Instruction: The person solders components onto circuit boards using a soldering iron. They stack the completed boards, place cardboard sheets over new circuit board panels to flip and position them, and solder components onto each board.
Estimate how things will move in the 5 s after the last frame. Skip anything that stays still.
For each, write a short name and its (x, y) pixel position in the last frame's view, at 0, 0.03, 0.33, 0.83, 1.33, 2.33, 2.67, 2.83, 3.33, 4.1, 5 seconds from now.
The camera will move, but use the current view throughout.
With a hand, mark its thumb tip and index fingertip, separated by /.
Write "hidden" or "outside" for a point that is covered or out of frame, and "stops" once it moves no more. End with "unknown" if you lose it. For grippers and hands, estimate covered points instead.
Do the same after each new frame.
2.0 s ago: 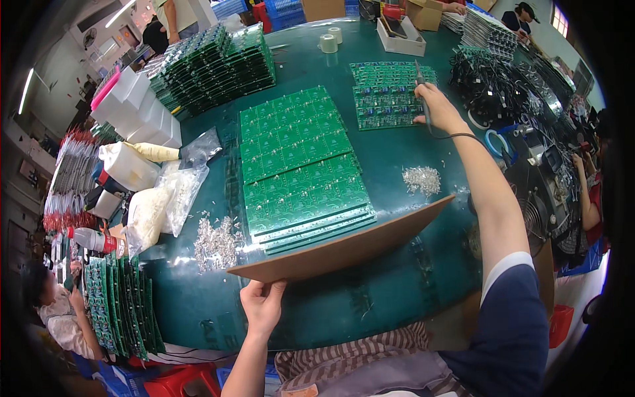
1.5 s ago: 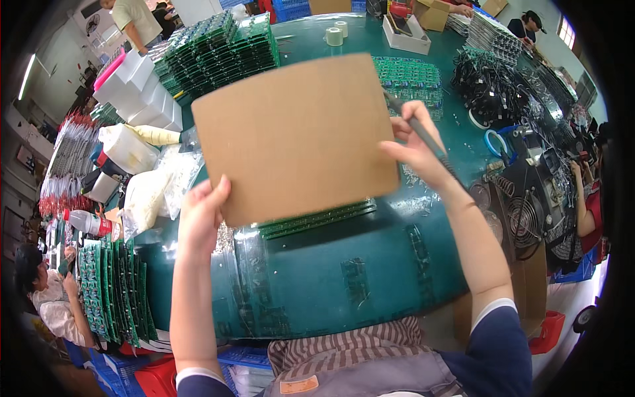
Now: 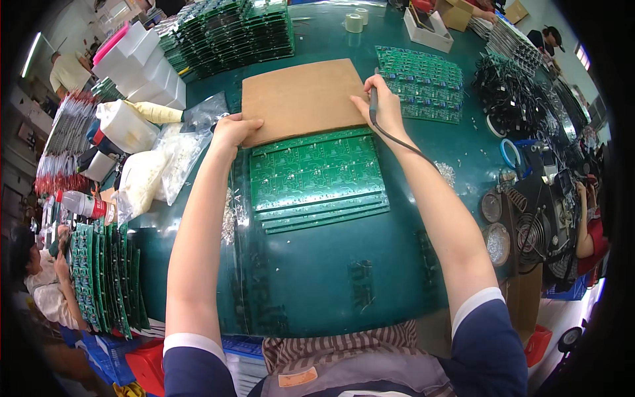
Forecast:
brown cardboard sheet with white strip: (303, 100) (303, 100) (303, 98) (354, 237) (357, 306) (346, 298) (342, 299) stops
soldering iron: (374, 97) (374, 97) (377, 96) (483, 202) (440, 272) (424, 280) (506, 299) (534, 315) (446, 310) (435, 316) (419, 319)
green circuit board panel: hidden hidden hidden (341, 224) (347, 272) (340, 262) (339, 265) stops
thin solder wire: hidden hidden hidden hidden hidden hidden hidden hidden hidden (395, 283) (374, 291)
left hand: (261, 120)/(256, 116) (261, 121)/(256, 116) (260, 117)/(253, 113) (256, 258)/(255, 241) (286, 315)/(293, 308) (273, 305)/(288, 296) (263, 311)/(280, 307) (311, 308)/(319, 301) (382, 291)/(385, 288) (381, 291)/(389, 284) (358, 299)/(364, 293)
right hand: (352, 97)/(366, 88) (352, 97)/(366, 88) (352, 96)/(370, 85) (439, 220)/(467, 192) (413, 295)/(430, 283) (422, 292)/(416, 289) (489, 303)/(499, 288) (534, 356)/(536, 299) (438, 311)/(447, 297) (429, 317)/(438, 307) (412, 321)/(420, 310)

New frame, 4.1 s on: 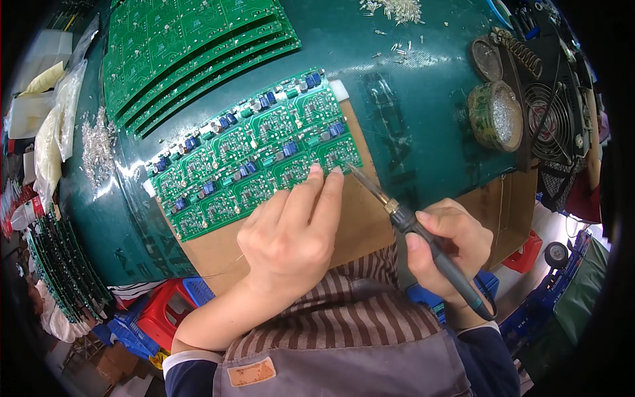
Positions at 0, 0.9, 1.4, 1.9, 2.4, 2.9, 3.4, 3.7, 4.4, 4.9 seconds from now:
soldering iron: (417, 233) (388, 238) (421, 198) (408, 194) (386, 187) (359, 255) (376, 273) (378, 315) (366, 325) (405, 332)
thin solder wire: (340, 173) (305, 189) (261, 238) (263, 208) hidden hidden hidden hidden hidden hidden
left hand: (320, 187)/(328, 175) (285, 204)/(287, 196) (325, 201)/(321, 180) (326, 170)/(324, 164) (323, 226)/(313, 222) (304, 312)/(288, 305) (297, 344)/(286, 335) (312, 352)/(302, 347) (309, 343)/(299, 341) (307, 351)/(303, 345)
right hand: (408, 233)/(421, 217) (377, 240)/(390, 222) (432, 199)/(438, 189) (515, 174)/(509, 156) (353, 213)/(377, 209) (332, 269)/(354, 268) (351, 278)/(376, 280) (346, 309)/(374, 312) (340, 317)/(361, 323) (356, 319)/(383, 330)

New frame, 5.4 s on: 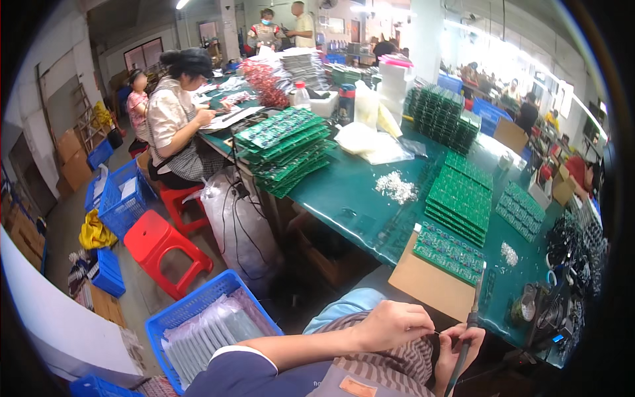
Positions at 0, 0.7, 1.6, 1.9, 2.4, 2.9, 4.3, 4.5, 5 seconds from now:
soldering iron: (469, 331) (476, 300) (482, 295) (497, 294) (489, 316) (481, 317) (469, 302) (460, 296) (453, 293)
thin solder wire: hidden hidden hidden hidden hidden hidden (445, 276) (434, 268) (433, 270)
left hand: (427, 331)/(428, 327) (438, 301)/(436, 297) (435, 279)/(435, 275) (441, 260)/(440, 257) (447, 259)/(450, 253) (447, 279)/(452, 275) (435, 275)/(441, 270) (426, 268)/(432, 263) (421, 271)/(428, 266)
right hand: (441, 333)/(462, 334) (452, 313)/(466, 310) (473, 304)/(473, 302) (511, 307)/(497, 294) (487, 313)/(491, 310) (479, 317)/(485, 313) (466, 305)/(473, 298) (458, 299)/(465, 292) (452, 296)/(458, 290)

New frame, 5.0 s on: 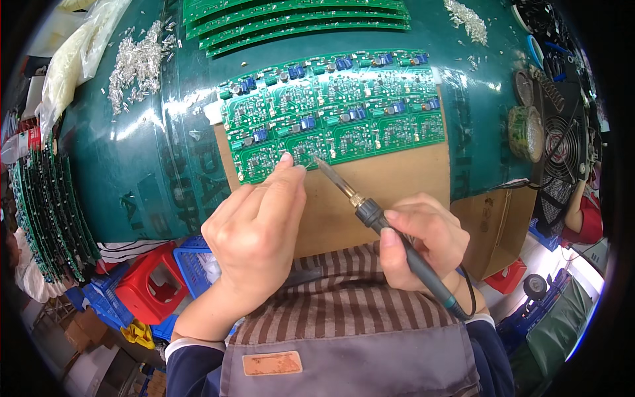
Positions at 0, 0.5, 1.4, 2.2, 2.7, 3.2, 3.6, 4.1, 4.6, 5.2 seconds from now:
brown cardboard sheet with white strip: (335, 177) (335, 177) (335, 177) (337, 167) (339, 160) stops
soldering iron: (382, 224) (365, 236) (345, 240) (455, 155) (332, 177) (336, 177) (387, 173) (376, 168) (425, 165) (451, 163)
thin solder wire: (309, 167) (268, 181) (274, 179) (260, 151) (251, 134) (257, 132) (296, 123) (302, 120) (341, 117) (365, 111)
left hand: (287, 184)/(291, 175) (254, 192)/(253, 185) (259, 197)/(261, 187) (208, 144)/(208, 135) (239, 156)/(232, 143) (243, 150)/(242, 141) (278, 150)/(275, 132) (282, 145)/(287, 125) (320, 139)/(325, 117) (338, 139)/(349, 117)
right hand: (382, 229)/(389, 216) (366, 239)/(373, 224) (349, 245)/(357, 230) (460, 167)/(469, 152) (332, 177)/(336, 162) (337, 183)/(341, 164) (386, 175)/(393, 160) (378, 175)/(384, 157) (424, 169)/(434, 153) (451, 167)/(461, 151)

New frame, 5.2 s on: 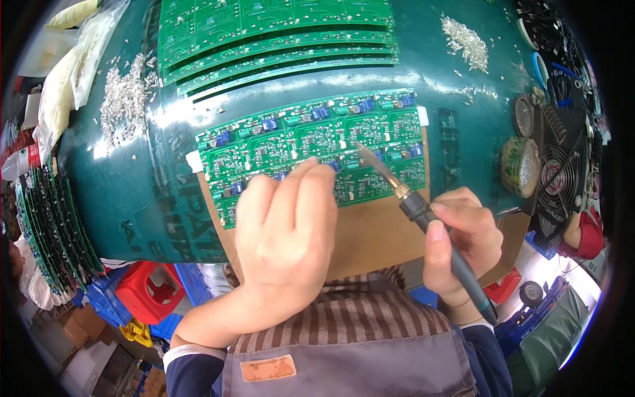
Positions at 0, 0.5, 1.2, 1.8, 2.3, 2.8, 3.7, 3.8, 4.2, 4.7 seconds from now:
soldering iron: (425, 218) (430, 210) (464, 205) (468, 207) (521, 217) (405, 109) (488, 280) (490, 277) (466, 239) (404, 205)
green circuit board panel: (313, 156) (313, 156) (313, 156) (313, 156) (313, 156) (299, 153) (329, 257) (328, 256) (326, 243) (304, 226)
thin solder wire: (342, 159) (361, 153) hidden hidden hidden hidden hidden hidden hidden hidden
left hand: (313, 188)/(323, 170) (338, 169)/(347, 156) (382, 157)/(391, 150) (380, 155)/(391, 147) (363, 174)/(374, 163) (247, 196)/(195, 153) (245, 250)/(235, 247) (245, 249)/(236, 245) (245, 239)/(240, 239) (268, 257)/(253, 229)
right hand: (424, 221)/(436, 208) (428, 214)/(440, 200) (462, 207)/(475, 197) (461, 211)/(476, 196) (527, 228)/(529, 206) (368, 195)/(391, 117) (413, 266)/(464, 290) (412, 264)/(466, 286) (386, 250)/(426, 257) (357, 244)/(394, 243)

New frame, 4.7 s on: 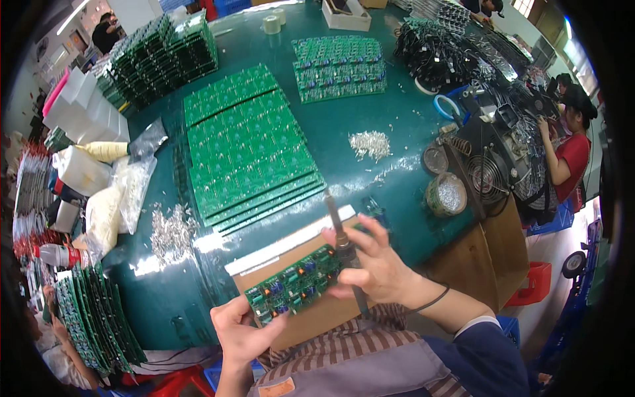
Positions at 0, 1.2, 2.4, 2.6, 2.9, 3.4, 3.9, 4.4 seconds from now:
brown cardboard sheet with white strip: (303, 278) (303, 278) (303, 278) (318, 285) (300, 263) (234, 138) (241, 140) (251, 143)
soldering iron: (347, 258) (346, 68) (387, 135) (401, 216) (389, 204) (347, 122) (317, 121) (327, 125)
green circuit board panel: (296, 283) (334, 53) (343, 48) stops
left hand: (282, 311)/(271, 296) (239, 308)/(231, 298) (262, 343)/(266, 309) (256, 336)/(256, 314) (222, 284)/(220, 278) (186, 196)/(180, 188) (201, 181)/(198, 176) (213, 184)/(205, 182)
right hand: (334, 292)/(343, 275) (348, 97)/(338, 64) (378, 166)/(382, 135) (411, 282)/(403, 226) (361, 230)/(384, 213) (309, 136)/(331, 111) (291, 128)/(309, 108) (300, 131)/(316, 117)

